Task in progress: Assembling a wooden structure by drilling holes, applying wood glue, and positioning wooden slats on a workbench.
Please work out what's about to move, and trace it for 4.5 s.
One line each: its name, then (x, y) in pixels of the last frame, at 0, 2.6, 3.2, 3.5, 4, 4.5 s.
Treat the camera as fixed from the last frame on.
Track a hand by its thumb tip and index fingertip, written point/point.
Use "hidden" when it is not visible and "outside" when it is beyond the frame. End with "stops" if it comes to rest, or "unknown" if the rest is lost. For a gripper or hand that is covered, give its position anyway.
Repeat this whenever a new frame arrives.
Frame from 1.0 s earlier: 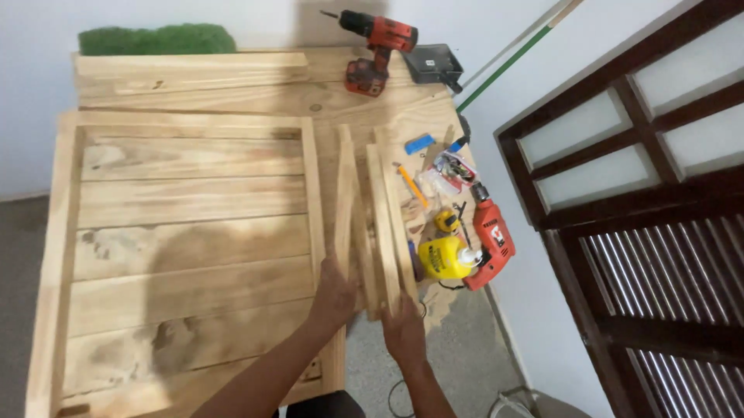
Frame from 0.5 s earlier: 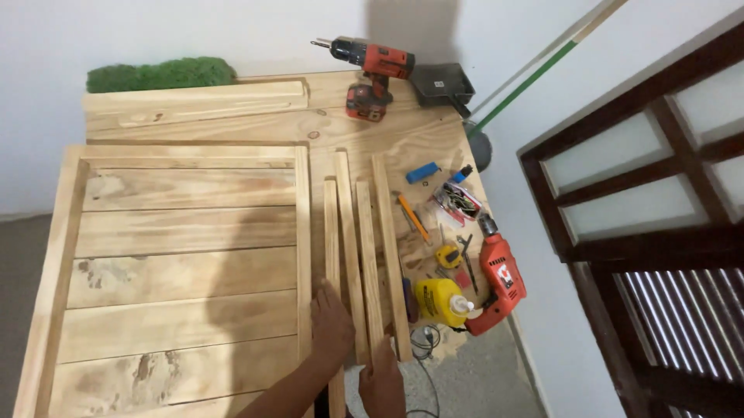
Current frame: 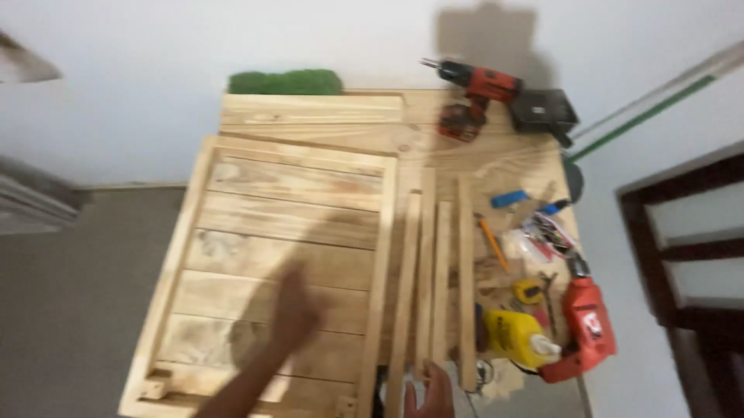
framed wooden plank panel: (277, 279) (279, 243) (257, 263) (271, 245) (270, 255) (270, 255)
narrow wooden slat: (405, 296) (405, 296) (405, 296) (405, 296) (405, 296) (379, 267)
narrow wooden slat: (441, 296) hidden (421, 263) (421, 263) (415, 279) (407, 280)
left hand: (309, 297)/(303, 269) (223, 226)/(223, 236) (168, 257)/(169, 262) (193, 243)/(189, 258) (242, 277)/(229, 276) (378, 362)/(386, 338)
right hand: (403, 380)/(416, 355) (349, 261)/(368, 264) (355, 266)/(380, 243) (365, 257)/(388, 250) (393, 316)/(406, 309) (396, 360)/(399, 349)

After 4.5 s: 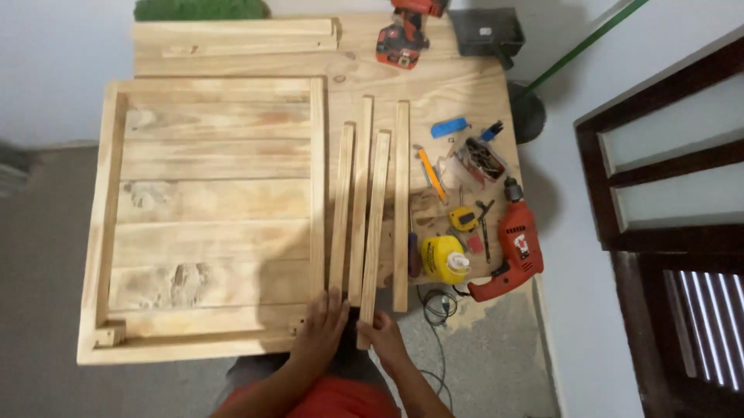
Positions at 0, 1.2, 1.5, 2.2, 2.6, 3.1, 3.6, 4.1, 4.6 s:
narrow wooden slat: (341, 223) (129, 214) (141, 223) (144, 213) (146, 217) (131, 222) (149, 219) (139, 215) (144, 219)
narrow wooden slat: (373, 236) (315, 173) (305, 197) (320, 193) (307, 204) (308, 208) (307, 213) (306, 199) (306, 206)
left hand: (339, 323)/(347, 299) (153, 328)/(148, 313) (148, 323)/(147, 316) (155, 307)/(138, 304) (155, 322)/(139, 313) (147, 307)/(120, 296) (158, 289)/(142, 284) (147, 286)/(139, 286) (154, 293)/(139, 288)
right hand: (358, 320)/(363, 309) (276, 282)/(302, 263) (272, 285)/(302, 261) (291, 279)/(320, 257) (273, 281)/(302, 257) (283, 301)/(303, 266) (283, 303)/(287, 271) stops

